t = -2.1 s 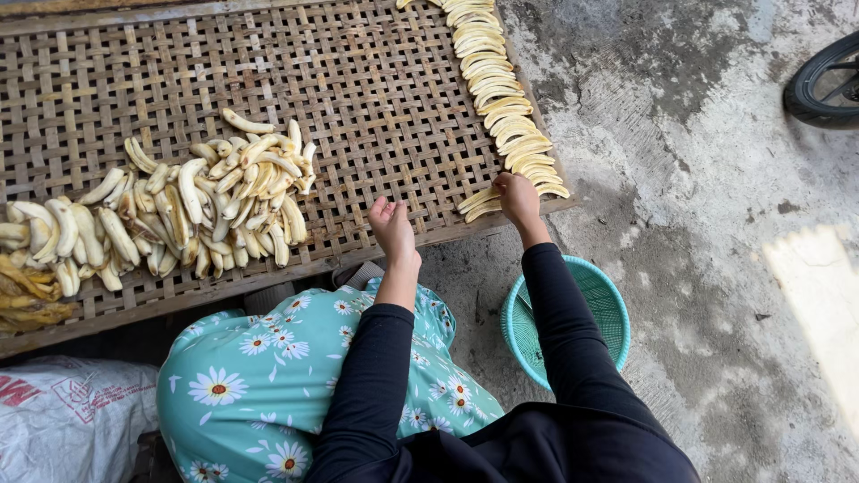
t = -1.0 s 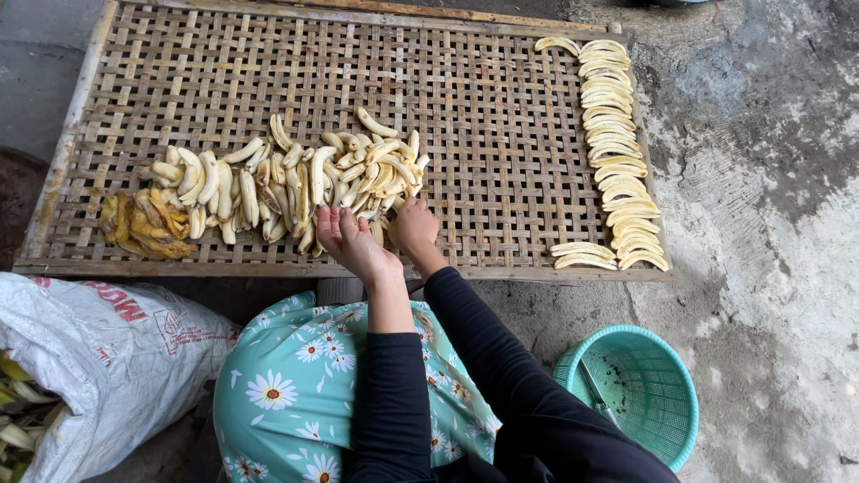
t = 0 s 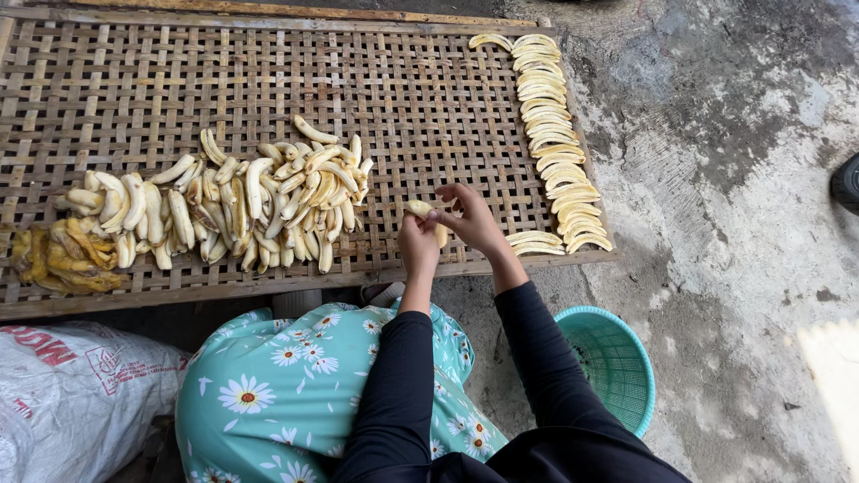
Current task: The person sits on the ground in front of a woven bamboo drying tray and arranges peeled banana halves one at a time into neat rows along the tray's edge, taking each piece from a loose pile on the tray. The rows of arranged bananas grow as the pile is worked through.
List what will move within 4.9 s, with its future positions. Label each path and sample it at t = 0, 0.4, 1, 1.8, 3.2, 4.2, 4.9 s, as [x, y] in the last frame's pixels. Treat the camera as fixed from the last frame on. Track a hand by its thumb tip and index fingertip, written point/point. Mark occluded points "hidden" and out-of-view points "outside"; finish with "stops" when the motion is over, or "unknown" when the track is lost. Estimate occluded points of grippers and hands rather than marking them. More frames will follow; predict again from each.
peeled banana half: [427, 213] [445, 229] [516, 231] [528, 227] stops
peeled banana half: hidden [427, 216] [416, 217] [431, 221] [528, 214] stops
peeled banana half: hidden hidden hidden hidden hidden [387, 182] [439, 192]
left hand: [436, 201]/[429, 199] [444, 213]/[429, 219] [415, 203]/[415, 199] [428, 208]/[428, 201] [297, 162]/[290, 148] [341, 155]/[340, 145] [430, 192]/[434, 191]
right hand: [430, 214]/[435, 193] [450, 220]/[457, 215] [534, 225]/[526, 222] [475, 234]/[479, 224] [330, 174]/[349, 181] [381, 193]/[379, 184] [449, 210]/[445, 185]

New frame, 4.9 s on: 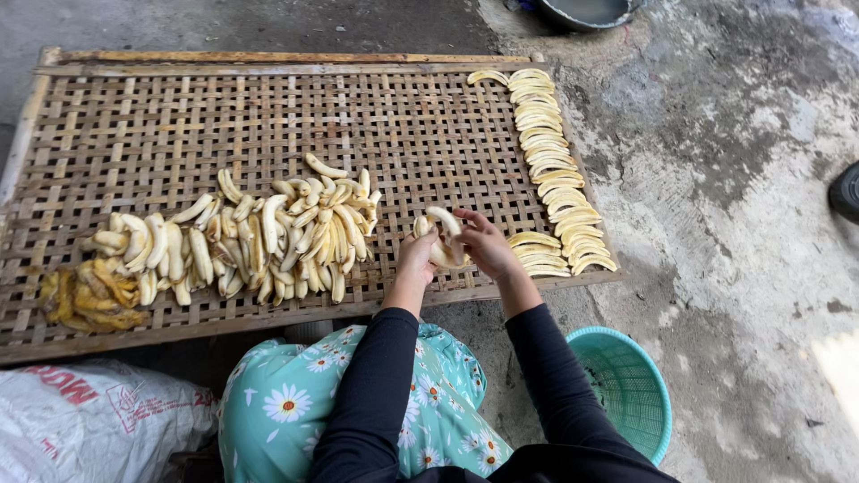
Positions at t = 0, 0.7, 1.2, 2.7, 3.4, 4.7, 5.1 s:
peeled banana half: [454, 248] [526, 216] [518, 228] [524, 217] stops
peeled banana half: [435, 252] [450, 240] [450, 242] [530, 220] [522, 210] stops
peeled banana half: [444, 219] [446, 223] [449, 224] [440, 237] [465, 224] [515, 212] [516, 208]
peeled banana half: hidden hidden hidden hidden [439, 205] [439, 224] [469, 216]
left hand: [436, 219]/[439, 218] [438, 216]/[430, 209] [436, 220]/[428, 211] [432, 224]/[421, 215] [442, 216]/[447, 211] [434, 222]/[432, 210] [461, 227]/[423, 198]
right hand: [455, 236]/[450, 212] [518, 211]/[517, 209] [518, 231]/[527, 219] [489, 227]/[498, 227] [476, 241]/[468, 213] [533, 207]/[531, 204] [476, 212]/[469, 210]

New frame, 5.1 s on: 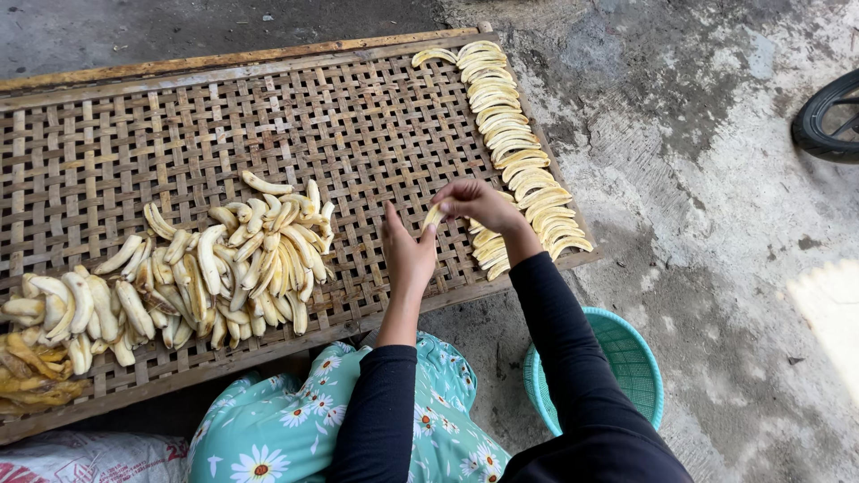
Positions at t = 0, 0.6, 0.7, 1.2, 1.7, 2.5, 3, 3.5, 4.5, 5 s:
peeled banana half: [434, 217] [480, 188] stops
peeled banana piece: hidden hidden hidden hidden hidden [404, 220] [402, 190] [316, 178] stops
peeled banana half: hidden hidden hidden hidden hidden [404, 207] [373, 219] [340, 183] [472, 178] [474, 179]
left hand: [430, 225]/[384, 200] [445, 206]/[417, 185] [451, 202]/[423, 179] [333, 195]/[324, 177] [337, 200]/[338, 182] [380, 197]/[387, 191] [366, 205]/[352, 207] [369, 188]/[359, 181] [399, 222]/[392, 205] [399, 222]/[389, 202]
right hand: [444, 205]/[437, 204] [493, 176]/[493, 165] [448, 182]/[441, 163] [312, 201]/[306, 198] [309, 197]/[303, 187] [412, 208]/[406, 195] [410, 186]/[407, 184] [400, 138]/[367, 142] [476, 176]/[472, 171] [479, 181]/[490, 171]

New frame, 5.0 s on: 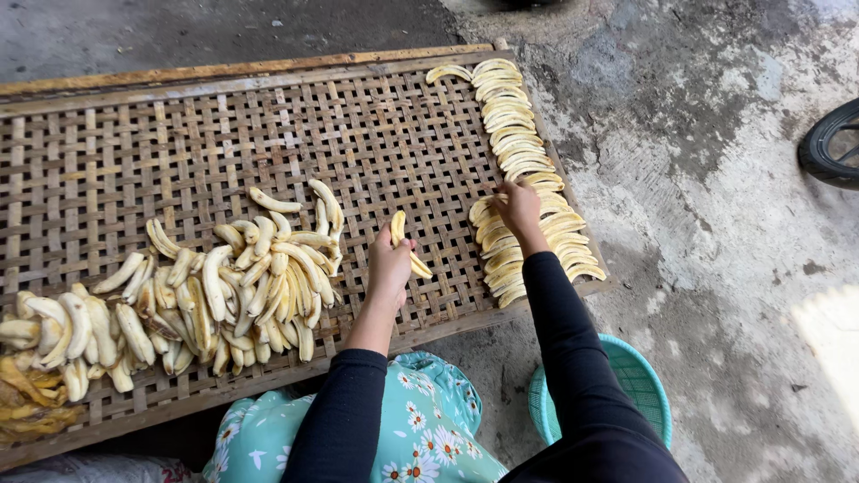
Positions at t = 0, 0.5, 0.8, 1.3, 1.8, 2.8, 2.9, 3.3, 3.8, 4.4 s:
peeled banana half: [407, 247] [407, 245] [432, 237] [419, 256] [483, 189] stops
left hand: [407, 242]/[397, 220] [413, 240]/[393, 214] [433, 243]/[402, 205] [410, 242]/[372, 206] [412, 230]/[379, 199] [451, 233]/[433, 203] [453, 232]/[435, 202] [456, 232]/[438, 201] [433, 221]/[415, 198] [375, 222]/[380, 221]
right hand: [488, 198]/[499, 189] [514, 202]/[519, 201] [458, 231]/[444, 216] [428, 240]/[423, 237] [502, 174]/[500, 168] [349, 254]/[354, 238] [349, 260]/[356, 242] [334, 269]/[356, 252] [319, 264]/[334, 266] [385, 239]/[382, 228]

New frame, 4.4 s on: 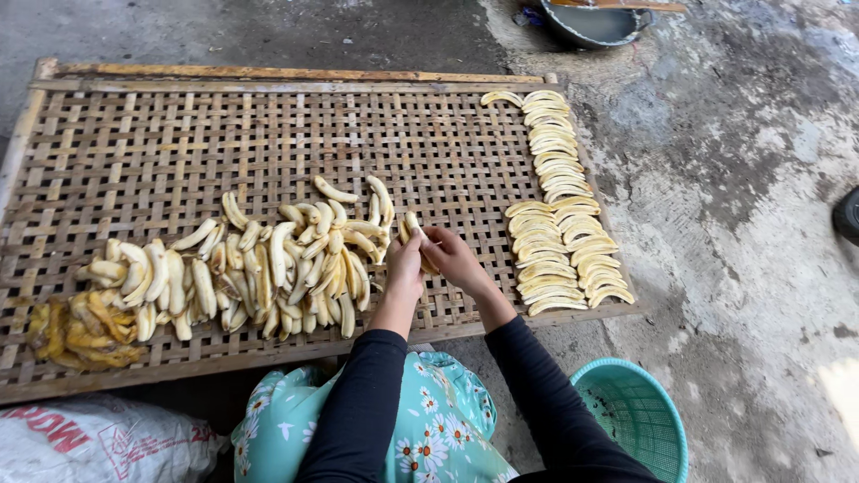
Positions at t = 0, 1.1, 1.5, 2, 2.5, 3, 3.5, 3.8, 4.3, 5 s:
peeled banana half: [423, 247] [514, 206] [513, 209] [523, 196] stops
peeled banana half: hidden [437, 206] [437, 207] [451, 234] [507, 194] [520, 187] stops
peeled banana half: hidden [427, 216] [426, 214] [428, 220] [421, 215] [445, 222] [474, 188] [514, 182] stops
left hand: [414, 225]/[419, 226] [436, 227]/[434, 225] [435, 227]/[433, 224] [433, 232]/[431, 228] [422, 225]/[427, 222] [443, 243]/[424, 221] [442, 233]/[407, 211] [460, 234]/[434, 211] [489, 203]/[468, 178] [427, 202]/[397, 192]
right hand: [423, 242]/[420, 232] [516, 201]/[513, 195] [516, 199]/[516, 195] [461, 219]/[455, 217] [515, 187]/[512, 180] [487, 201]/[477, 189] [490, 181]/[486, 178] [524, 173]/[527, 167] [367, 265]/[348, 240] [389, 227]/[379, 214]

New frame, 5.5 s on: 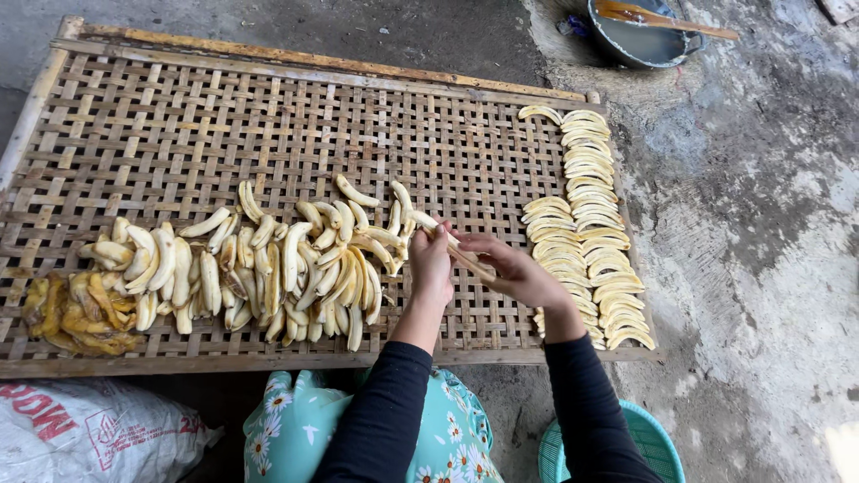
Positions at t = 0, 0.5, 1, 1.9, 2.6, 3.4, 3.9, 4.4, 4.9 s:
peeled banana half: [454, 250] [483, 239] [525, 201] [541, 189] stops
peeled banana half: hidden [485, 271] [448, 218] [470, 195] [535, 174] stops
peeled banana half: hidden hidden hidden hidden hidden hidden hidden [437, 237] [514, 186]
bunch of peeled banana halves: hidden hidden hidden hidden [386, 256] [378, 264] [390, 259] [424, 245] [422, 252]
left hand: [440, 226]/[445, 222] [486, 253]/[481, 254] [416, 221]/[421, 208] [426, 227]/[415, 214] [497, 230]/[486, 221] [482, 224]/[473, 210] [423, 216]/[397, 210] [422, 229]/[426, 231] [436, 237]/[417, 225]
right hand: [478, 283]/[463, 249] [470, 232]/[481, 236] [540, 194]/[535, 190] [492, 206]/[484, 205] [456, 209]/[453, 202] [371, 271]/[383, 254] [409, 253]/[408, 239] [437, 245]/[434, 215] [516, 176]/[512, 172]

